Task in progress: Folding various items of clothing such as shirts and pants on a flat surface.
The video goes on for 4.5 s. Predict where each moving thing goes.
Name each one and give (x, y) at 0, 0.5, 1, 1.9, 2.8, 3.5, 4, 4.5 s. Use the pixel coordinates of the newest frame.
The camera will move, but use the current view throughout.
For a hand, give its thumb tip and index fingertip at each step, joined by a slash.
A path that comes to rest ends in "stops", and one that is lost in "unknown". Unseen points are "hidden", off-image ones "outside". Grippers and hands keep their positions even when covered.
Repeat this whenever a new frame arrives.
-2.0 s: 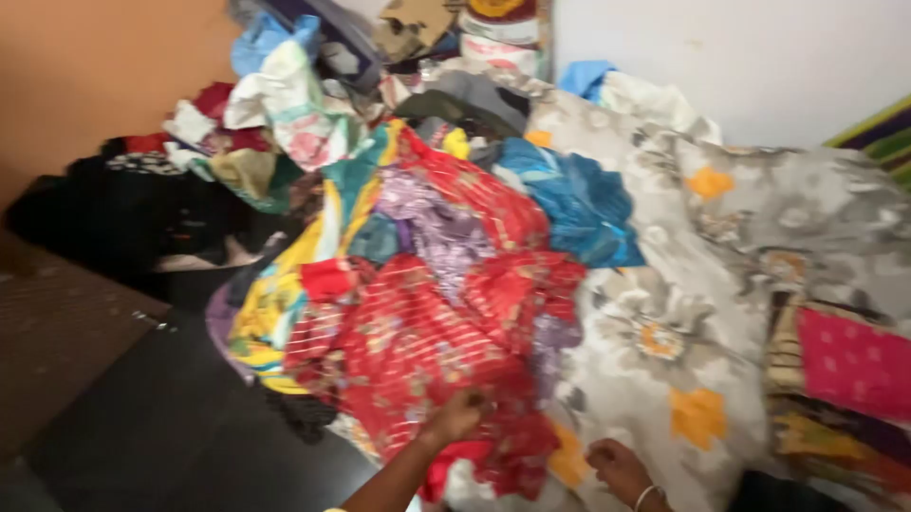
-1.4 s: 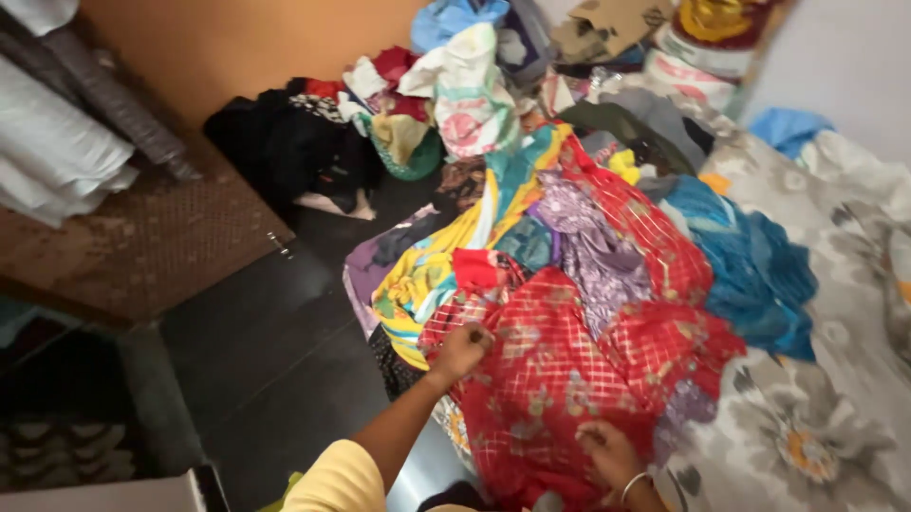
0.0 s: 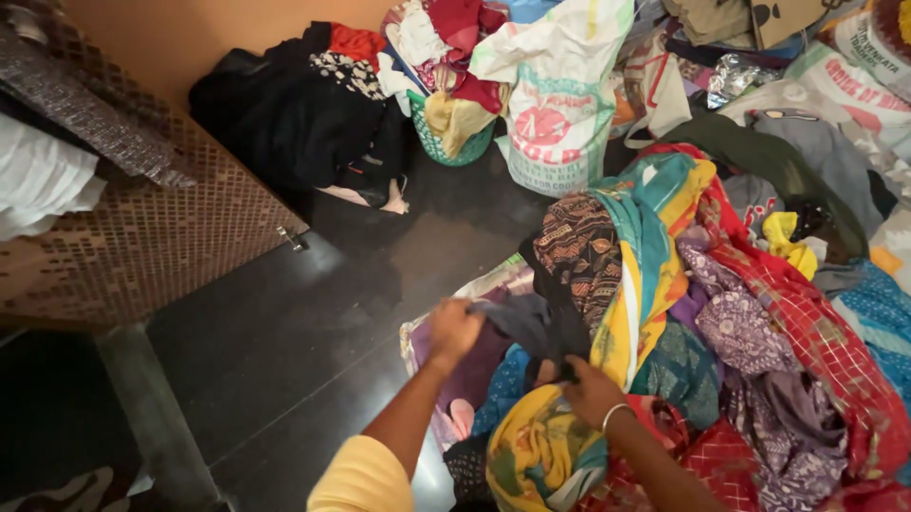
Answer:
dark navy pants: (530, 324) (663, 337) hidden hidden hidden hidden hidden hidden
left hand: (479, 315)/(472, 311) (657, 94)/(659, 101) unknown
right hand: (565, 387)/(568, 358) (608, 369)/(642, 308) outside outside unknown

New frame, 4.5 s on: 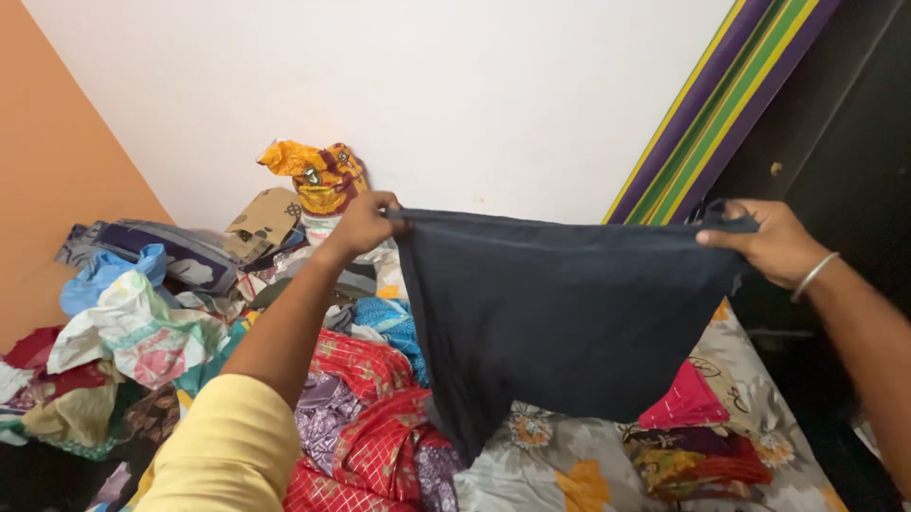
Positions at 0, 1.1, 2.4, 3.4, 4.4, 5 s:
dark navy pants: (555, 316) (535, 307) (508, 309) (488, 386) (526, 366) (587, 309)
left hand: (405, 221)/(398, 218) (377, 175)/(366, 170) (383, 135)/(376, 121) (510, 187)/(509, 178) (398, 201)/(381, 196) (409, 156)/(376, 162)
right hand: (701, 239)/(699, 228) (718, 291)/(706, 260) (630, 364)/(645, 364) (505, 341)/(507, 279) (608, 341)/(609, 326) (713, 237)/(735, 219)

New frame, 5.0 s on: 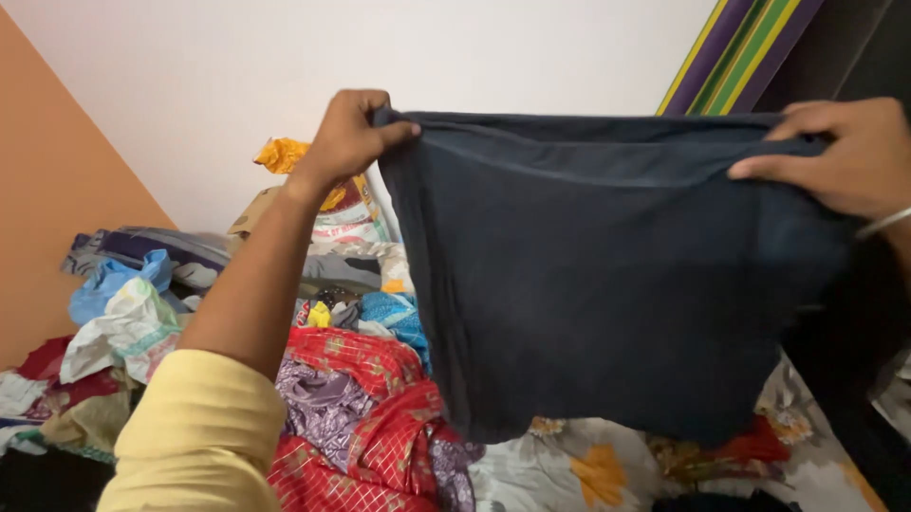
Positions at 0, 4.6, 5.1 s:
dark navy pants: (605, 270) (617, 426) (630, 425)
right hand: (734, 187)/(757, 167) (664, 367)/(672, 357) (677, 451)/(699, 450)

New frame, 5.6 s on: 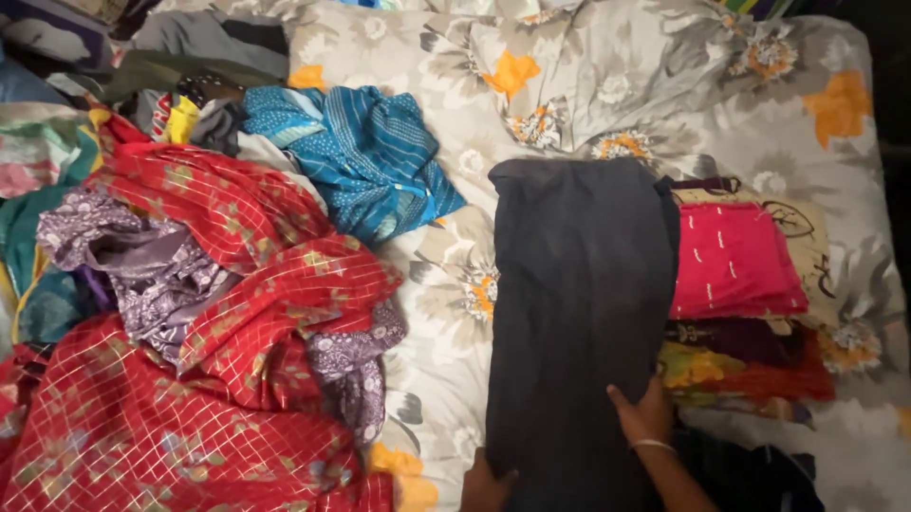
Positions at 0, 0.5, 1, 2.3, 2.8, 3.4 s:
dark navy pants: (576, 330) (579, 330) (577, 331) (547, 311) (540, 322) (559, 367)
left hand: (513, 466)/(484, 443) (531, 476)/(518, 437) (605, 446)/(580, 415) unknown
right hand: (607, 389)/(645, 372) (622, 373)/(665, 362) (596, 368)/(649, 357) (508, 270)/(526, 232) (526, 291)/(531, 258) outside

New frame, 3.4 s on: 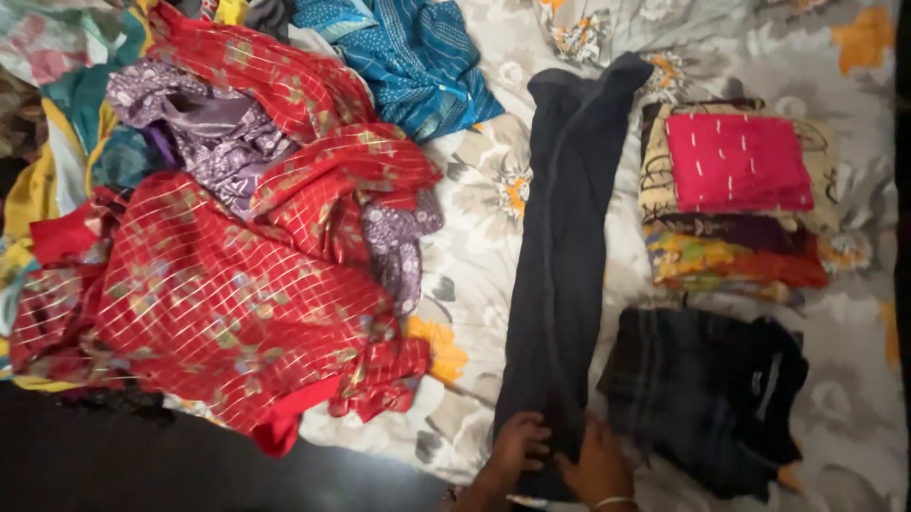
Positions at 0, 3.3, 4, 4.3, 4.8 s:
dark navy pants: (562, 270) (588, 243) (585, 237) (574, 277) (584, 262)
left hand: (541, 434)/(542, 423) (566, 266)/(593, 264) (560, 294)/(527, 284) (550, 354)/(545, 348) (557, 265)/(551, 231)
right hand: (553, 453)/(584, 420) (593, 319)/(625, 299) (593, 292)/(619, 294) (585, 357)/(597, 339) (621, 276)/(606, 268)

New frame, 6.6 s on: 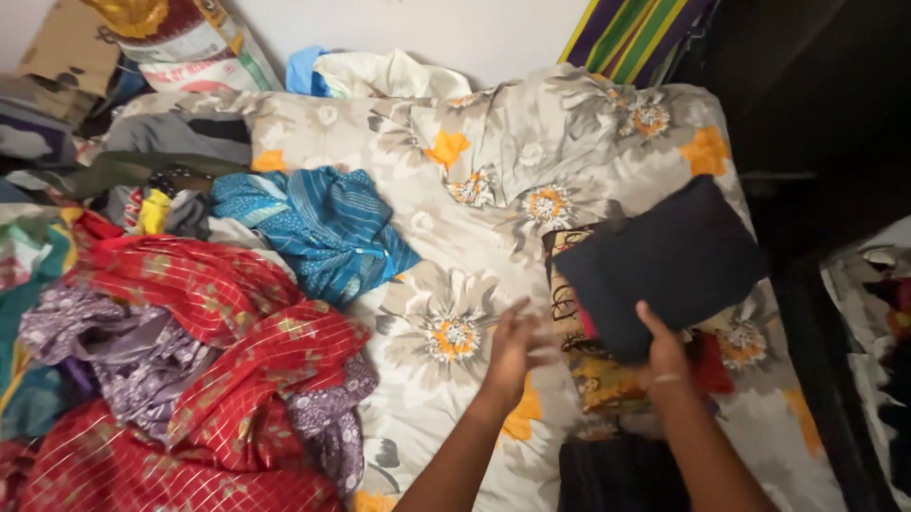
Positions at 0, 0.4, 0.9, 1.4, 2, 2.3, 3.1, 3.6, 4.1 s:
dark navy pants: (662, 267) (615, 269) (615, 269) hidden hidden hidden hidden hidden hidden
yellow and teal striped cloth: (26, 313) (26, 313) (26, 313) (26, 313) (26, 313) (26, 313) outside outside outside
left hand: (527, 322)/(524, 305) (463, 477)/(466, 471) (357, 456)/(364, 451) outside outside outside outside outside outside
right hand: (637, 308)/(629, 301) (563, 388)/(559, 388) (489, 398)/(486, 394) (324, 439)/(327, 433) (16, 447)/(26, 438) outside unknown

